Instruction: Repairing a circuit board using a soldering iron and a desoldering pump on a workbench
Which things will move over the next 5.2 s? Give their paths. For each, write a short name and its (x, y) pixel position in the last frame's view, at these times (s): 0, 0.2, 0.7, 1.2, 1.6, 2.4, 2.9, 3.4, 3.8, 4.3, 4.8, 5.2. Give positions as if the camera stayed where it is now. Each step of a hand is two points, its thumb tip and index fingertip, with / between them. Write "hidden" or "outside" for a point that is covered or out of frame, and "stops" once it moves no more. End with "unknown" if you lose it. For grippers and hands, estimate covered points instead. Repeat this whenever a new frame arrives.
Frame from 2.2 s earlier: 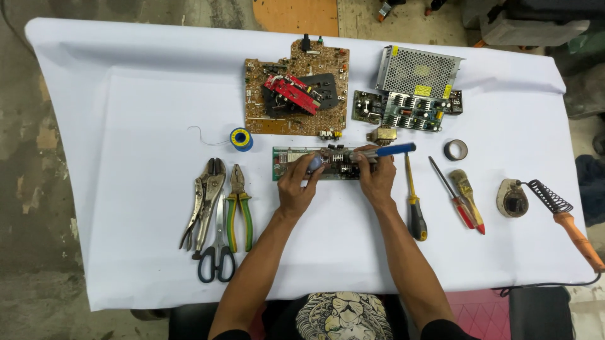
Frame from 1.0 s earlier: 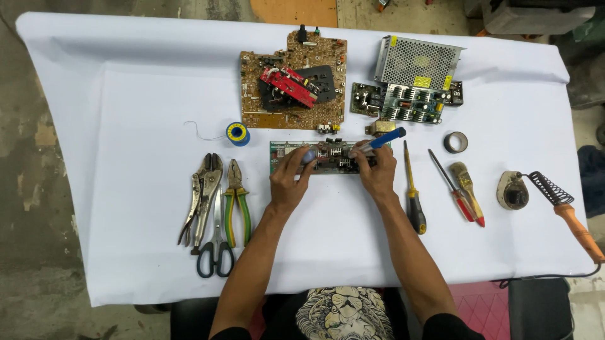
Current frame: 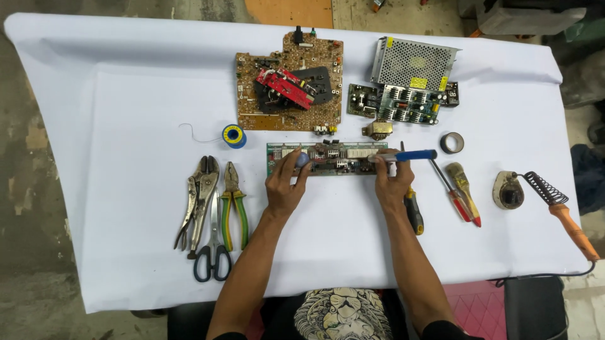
blue and silver desoldering pump: (404, 157) (406, 160) (396, 170) stops
screwdriver with round blue-grey handle: (302, 160) (304, 161) (303, 161) (301, 160) (300, 161) (297, 157) (298, 157) (290, 156) (290, 155) (288, 155) (283, 153) (283, 153)
left hand: (310, 163)/(300, 150) (312, 163)/(301, 151) (311, 162)/(300, 151) (310, 162)/(298, 151) (310, 163)/(296, 153) (304, 161)/(294, 148) (304, 165)/(298, 147) (300, 160)/(285, 145) (300, 160)/(285, 144) (296, 158)/(286, 143) (291, 157)/(281, 142) (291, 156)/(279, 142)
right hand: (376, 155)/(381, 153) (376, 162)/(383, 157) (368, 166)/(377, 162) (366, 166)/(377, 163) (365, 167)/(374, 164) (365, 166)/(374, 163) (367, 165)/(375, 162) (367, 168)/(377, 164) (367, 167)/(376, 164) (367, 163)/(377, 162) stops

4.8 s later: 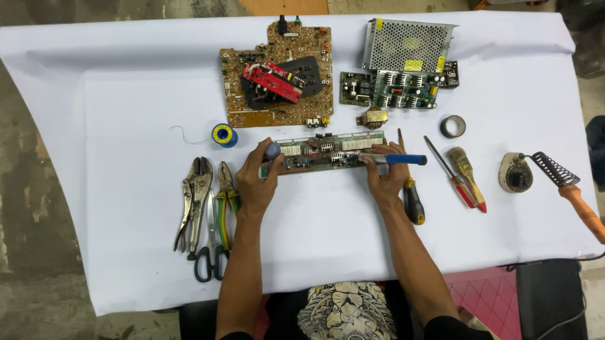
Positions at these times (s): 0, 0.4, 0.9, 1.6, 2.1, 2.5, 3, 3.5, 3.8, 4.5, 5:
blue and silver desoldering pump: (392, 159) (391, 162) (391, 160) (385, 147) (388, 151) (397, 155) (399, 152) (400, 152) (397, 153) (395, 153) (396, 157)
screwdriver with round blue-grey handle: (272, 151) (272, 150) (278, 152) (300, 153) (300, 156) (302, 153) (305, 155) (307, 156) (306, 156) (309, 157) (302, 154)
left hand: (281, 154)/(269, 140) (281, 154)/(267, 140) (288, 155)/(272, 144) (310, 156)/(296, 144) (309, 158)/(296, 146) (311, 157)/(298, 144) (315, 159)/(303, 146) (315, 159)/(304, 147) (316, 159)/(304, 147) (318, 160)/(309, 146) (311, 158)/(299, 145)

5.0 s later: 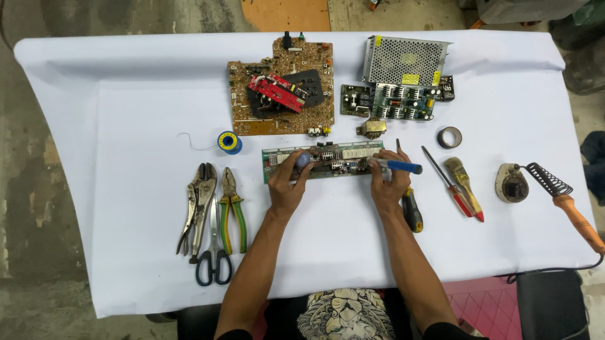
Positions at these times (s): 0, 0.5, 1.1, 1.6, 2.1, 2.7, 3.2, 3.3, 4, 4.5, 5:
blue and silver desoldering pump: (393, 165) (390, 166) (385, 169) (391, 167) (394, 164) (404, 172) (420, 153) (420, 154) (401, 145) (399, 144) (396, 150)
screwdriver with round blue-grey handle: (303, 161) (303, 162) (307, 162) (305, 163) (305, 163) (301, 162) (292, 160) (292, 160) (261, 156) stops
left hand: (311, 165)/(300, 152) (311, 165)/(299, 154) (315, 166)/(304, 152) (314, 166)/(303, 154) (314, 166)/(304, 153) (310, 165)/(299, 154) (303, 162)/(289, 152) (302, 162)/(288, 152) (271, 158)/(254, 145) stops
right hand: (370, 161)/(377, 158) (362, 165)/(370, 160) (358, 166)/(367, 159) (367, 164)/(374, 160) (367, 163)/(374, 162) (379, 161)/(387, 160) (393, 151)/(399, 149) (392, 146)/(400, 143) (373, 142)/(381, 140) (375, 143)/(383, 140) (366, 150)/(374, 145)

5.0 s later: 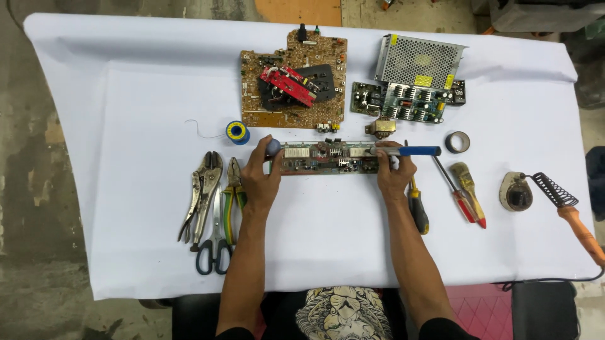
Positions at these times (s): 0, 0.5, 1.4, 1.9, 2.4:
blue and silver desoldering pump: (406, 151) (387, 140) (396, 148) (401, 166) (397, 166)
screwdriver with round blue-grey handle: (273, 148) (278, 149) (272, 148) (272, 148) (293, 155)
left hand: (283, 150)/(270, 136) (286, 153)/(274, 139) (280, 151)/(267, 137) (281, 152)/(269, 138) (301, 160)/(292, 145)
right hand: (375, 149)/(384, 144) (362, 142)/(368, 141) (374, 144)/(383, 140) (375, 159)/(381, 156) (371, 162)/(376, 160)

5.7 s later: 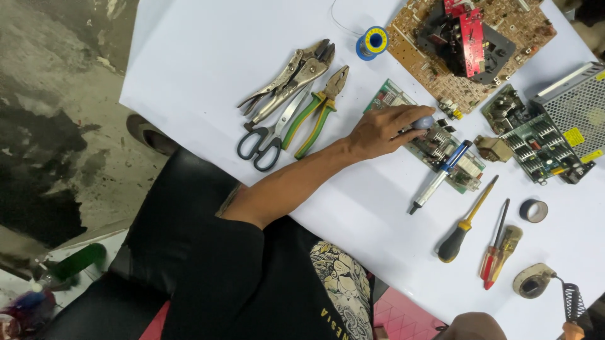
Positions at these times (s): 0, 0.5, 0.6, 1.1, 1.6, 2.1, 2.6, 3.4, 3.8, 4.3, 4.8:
blue and silver desoldering pump: (441, 176) (441, 176) (441, 176) (441, 176) (446, 177) (475, 203) (490, 203) (476, 193) (470, 190) (473, 192) (472, 195)
screwdriver with round blue-grey handle: (423, 123) (422, 122) (421, 122) (419, 121) (420, 117) (418, 118) (417, 111) (423, 122) (428, 124) (434, 128) (428, 125)
left hand: (423, 130)/(433, 111) (423, 131)/(432, 111) (422, 131)/(431, 111) (422, 131)/(430, 112) (421, 127)/(429, 106) (418, 125)/(427, 105) (419, 122)/(426, 101) (424, 132)/(432, 111) (431, 131)/(435, 110) (433, 136)/(443, 117) (428, 135)/(438, 114)

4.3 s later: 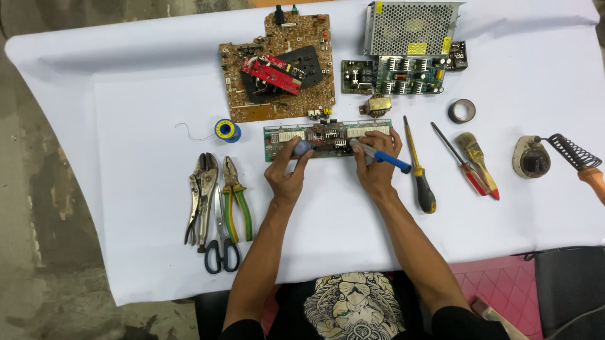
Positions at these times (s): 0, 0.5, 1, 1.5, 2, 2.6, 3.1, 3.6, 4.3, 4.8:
blue and silver desoldering pump: (380, 156) (381, 158) (380, 156) (398, 157) (394, 153) (396, 154) (392, 162) (385, 156) (396, 161) (398, 154)
screwdriver with round blue-grey handle: (302, 148) (299, 148) (298, 148) (300, 148) (303, 148) (302, 149) (289, 145) (269, 143) stops
left hand: (310, 151)/(296, 139) (309, 151)/(295, 138) (307, 151)/(292, 140) (310, 151)/(296, 139) (311, 150)/(298, 139) (311, 151)/(297, 140) (299, 147)/(284, 136) (280, 143)/(261, 133) stops
right hand: (355, 143)/(361, 143) (357, 144)/(361, 142) (356, 145)/(362, 146) (369, 144)/(372, 145) (371, 142)/(376, 145) (372, 141)/(377, 144) (366, 147)/(371, 146) (362, 145)/(368, 145) (369, 148)/(374, 146) (372, 140)/(377, 143)

